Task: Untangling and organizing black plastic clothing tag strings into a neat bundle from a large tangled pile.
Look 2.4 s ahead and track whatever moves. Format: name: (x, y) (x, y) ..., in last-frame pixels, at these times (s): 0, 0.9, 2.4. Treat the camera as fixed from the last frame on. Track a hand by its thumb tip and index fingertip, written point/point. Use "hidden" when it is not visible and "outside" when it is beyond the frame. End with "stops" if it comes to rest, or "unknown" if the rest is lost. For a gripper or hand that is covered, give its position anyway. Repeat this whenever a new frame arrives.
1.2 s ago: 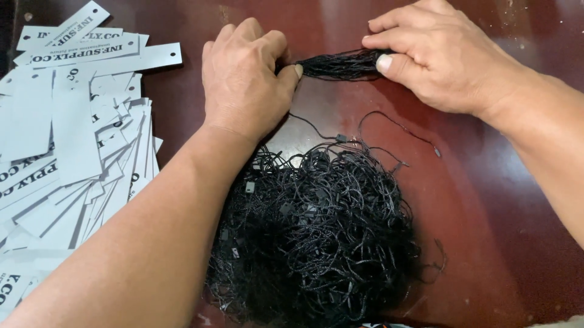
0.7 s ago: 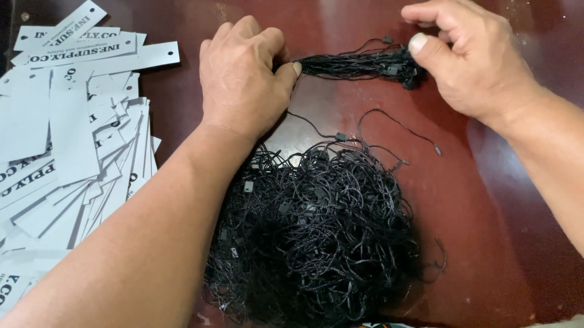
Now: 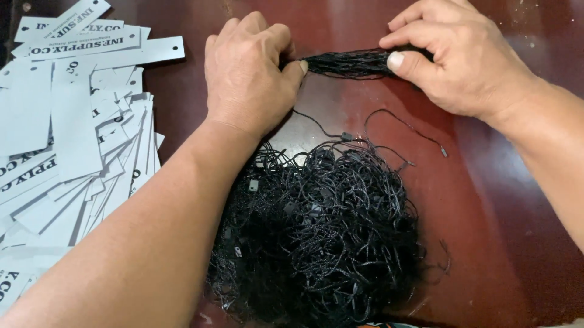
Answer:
bundle of black tag strings: (343, 64) (344, 62) (331, 55)
left hand: (303, 65)/(286, 65) (298, 65)/(280, 57) (248, 48)/(239, 57)
right hand: (395, 59)/(385, 44) (396, 58)/(396, 45) (396, 56)/(397, 41)

